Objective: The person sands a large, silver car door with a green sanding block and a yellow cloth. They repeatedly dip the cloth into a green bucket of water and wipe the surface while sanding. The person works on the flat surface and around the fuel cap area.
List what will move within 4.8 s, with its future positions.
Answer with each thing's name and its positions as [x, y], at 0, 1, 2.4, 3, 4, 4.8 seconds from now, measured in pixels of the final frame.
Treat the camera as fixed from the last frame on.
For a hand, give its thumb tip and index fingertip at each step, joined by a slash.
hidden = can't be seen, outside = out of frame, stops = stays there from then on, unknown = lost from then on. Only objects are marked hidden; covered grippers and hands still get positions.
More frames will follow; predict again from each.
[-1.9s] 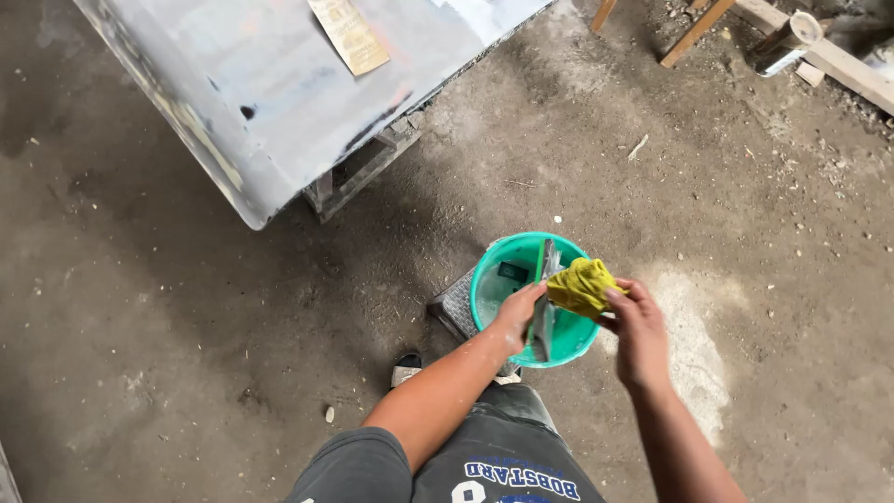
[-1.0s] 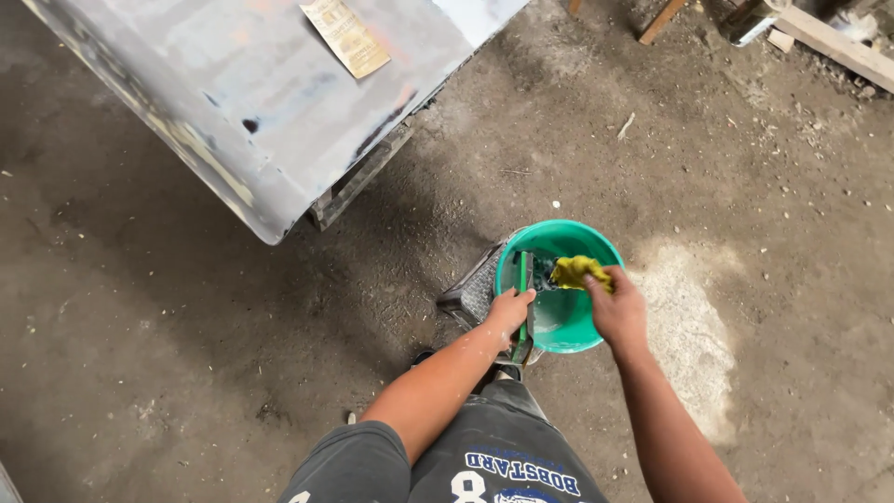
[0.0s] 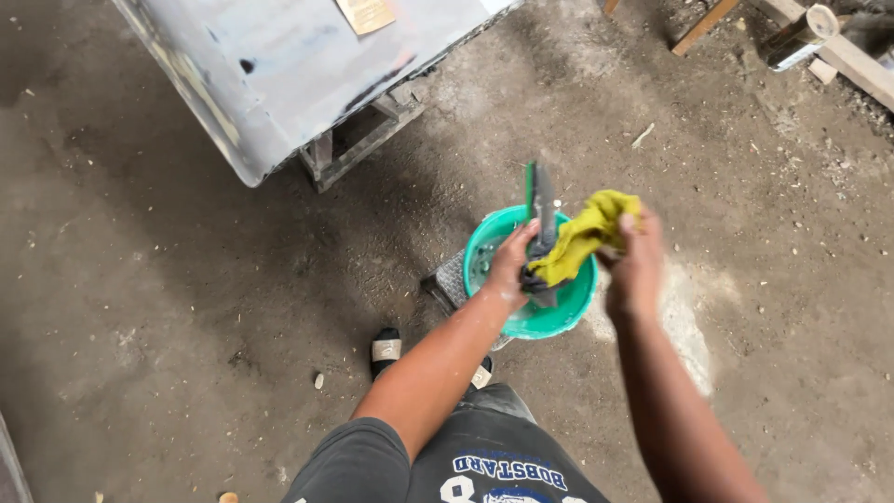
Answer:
green sanding block: [541, 233] [220, 96] outside outside outside outside
yellow cloth: [581, 239] outside outside outside outside outside
left hand: [535, 222]/[550, 219] [212, 80]/[231, 83] outside outside outside outside
right hand: [628, 217]/[624, 203] [318, 16]/[342, 17] outside outside outside outside

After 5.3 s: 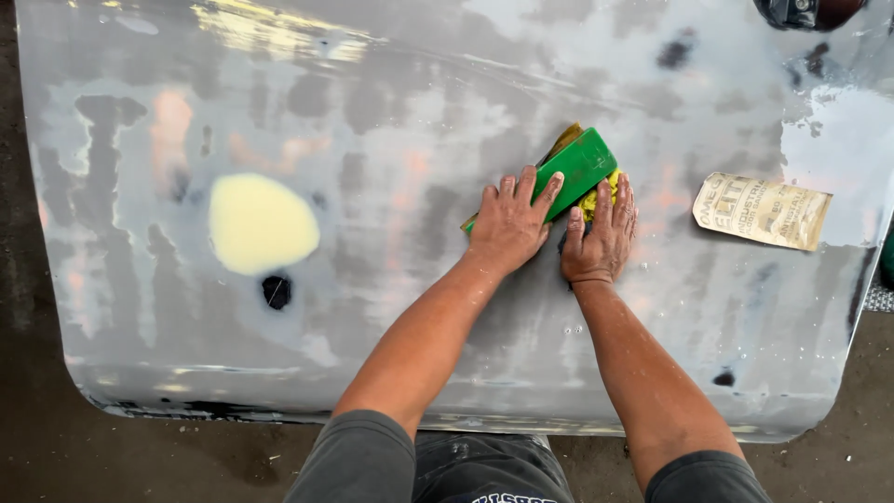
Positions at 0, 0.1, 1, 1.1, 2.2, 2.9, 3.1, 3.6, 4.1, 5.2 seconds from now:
green sanding block: [541, 186] [497, 160] [435, 127] [516, 165] [320, 240] [321, 43] [567, 86] [493, 27] outside outside
yellow cloth: [594, 204] [596, 204] [594, 203] [596, 204] [335, 98] [622, 151] [629, 147] [600, 129] [612, 122] [611, 122]
left hand: [546, 229]/[555, 176] [499, 191]/[506, 143] [460, 163]/[427, 113] [525, 208]/[525, 152] [351, 264]/[306, 233] [366, 53]/[327, 18] [578, 129]/[582, 71] [514, 60]/outside [439, 6]/outside outside
right hand: [574, 208]/[602, 176] [576, 207]/[603, 177] [574, 207]/[602, 175] [574, 207]/[600, 176] [341, 140]/[328, 90] [599, 155]/[647, 128] [606, 148]/[651, 123] [576, 152]/[614, 107] [586, 140]/[625, 97] [585, 140]/[625, 97]

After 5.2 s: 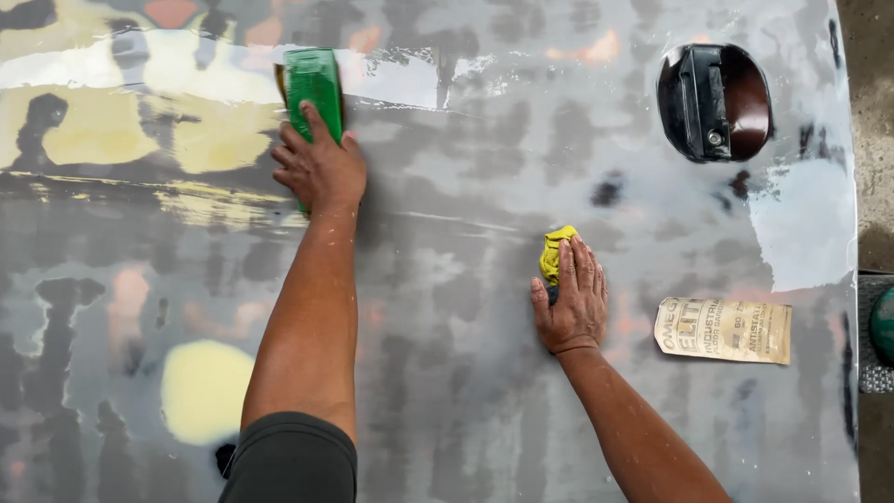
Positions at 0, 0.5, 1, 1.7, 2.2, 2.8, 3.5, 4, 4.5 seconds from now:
green sanding block: [317, 133] [437, 136] [550, 196] [501, 228] [510, 237] [490, 224] [512, 224] [522, 224] [483, 130]
left hand: [348, 139]/[301, 103] [441, 157]/[426, 126] [545, 218]/[557, 166] [506, 258]/[507, 209] [521, 264]/[513, 214] [506, 258]/[501, 210] [522, 258]/[527, 208] [527, 247]/[526, 196] [501, 148]/[473, 111]

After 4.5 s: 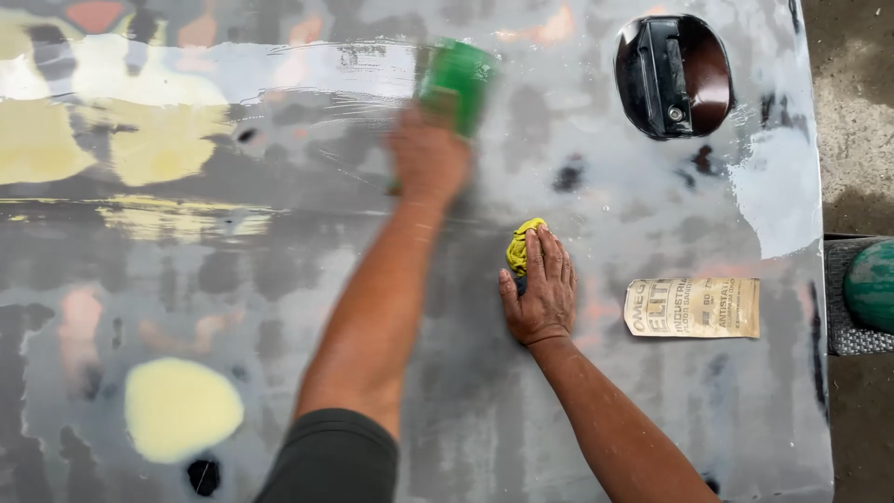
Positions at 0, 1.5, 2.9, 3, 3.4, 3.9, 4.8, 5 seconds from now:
green sanding block: [441, 122] [438, 192] [286, 120] [296, 152] [305, 297] [344, 452] [346, 374] [300, 352]
yellow cloth: [524, 256] [530, 257] [535, 253] [533, 257] [527, 259] [286, 282] [563, 378] [564, 378]
left hand: [461, 139]/[429, 102] [453, 224]/[448, 172] [317, 128]/[266, 92] [327, 164]/[277, 127] [332, 326]/[304, 285] [368, 478]/[336, 446] [365, 401]/[344, 358] [340, 366]/[288, 342]
right hand: [506, 272]/[533, 231] [514, 269]/[539, 229] [517, 269]/[544, 229] [515, 272]/[541, 231] [513, 270]/[537, 231] [299, 311]/[280, 269] [547, 383]/[579, 354] [545, 384]/[579, 353]

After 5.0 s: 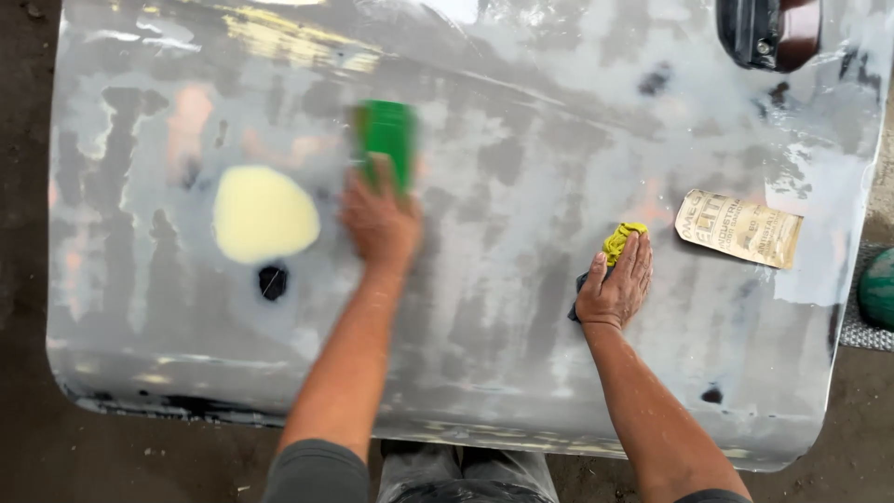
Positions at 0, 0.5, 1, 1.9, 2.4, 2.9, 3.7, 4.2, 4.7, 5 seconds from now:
green sanding block: [383, 170] [297, 293] [453, 365] [103, 317] [396, 329] [225, 233] [488, 180] [230, 152] [223, 139] [320, 138]
yellow cloth: [619, 253] [617, 254] [600, 340] [297, 328] [510, 327] [592, 300] [602, 293] [597, 292] [443, 203] [436, 197]
left hand: [413, 198]/[376, 154] [332, 304]/[287, 280] [458, 391]/[459, 349] [148, 326]/[93, 307] [403, 362]/[402, 315] [259, 246]/[204, 226] [494, 206]/[483, 170] [262, 169]/[214, 133] [249, 158]/[216, 112] [343, 168]/[314, 115]
right hand: [600, 255]/[637, 232] [597, 258]/[635, 234] [594, 352]/[613, 321] [304, 350]/[297, 316] [499, 332]/[533, 315] [575, 302]/[609, 280] [579, 300]/[618, 276] [571, 287]/[616, 270] [425, 206]/[453, 178] [420, 205]/[449, 177]

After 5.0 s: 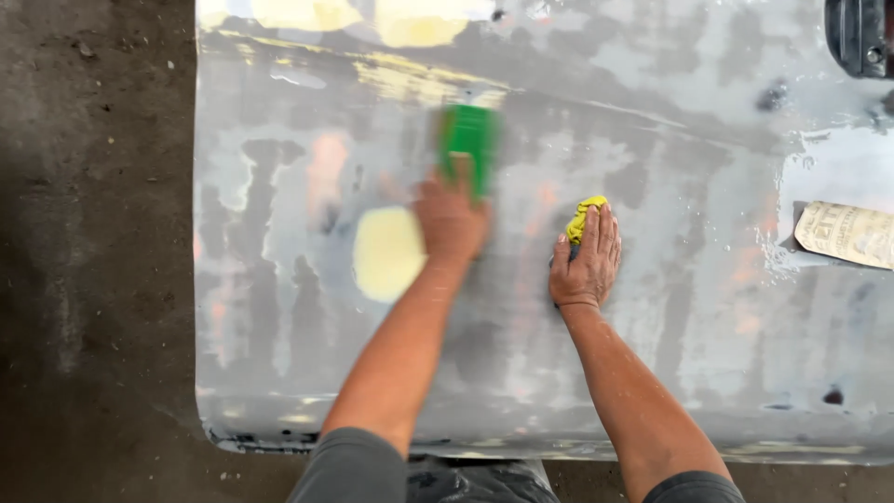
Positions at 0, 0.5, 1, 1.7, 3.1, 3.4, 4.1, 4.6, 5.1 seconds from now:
green sanding block: [461, 176] [393, 165] [379, 171] [393, 174] [270, 258] [310, 314] [250, 231] [370, 363] [351, 275]
yellow cloth: [583, 228] [584, 225] [584, 221] [579, 223] [546, 178] [312, 138] [527, 247] stops
left hand: [484, 205]/[457, 154] [424, 182]/[380, 144] [417, 186]/[381, 142] [421, 191]/[384, 149] [304, 273]/[253, 245] [336, 332]/[294, 307] [281, 250]/[237, 215] [381, 392]/[369, 350] [370, 304]/[346, 261]
right hand: [564, 237]/[596, 207] [564, 237]/[595, 204] [566, 236]/[594, 201] [564, 237]/[590, 203] [525, 190]/[554, 154] [312, 164]/[301, 124] [512, 256]/[535, 229] stops

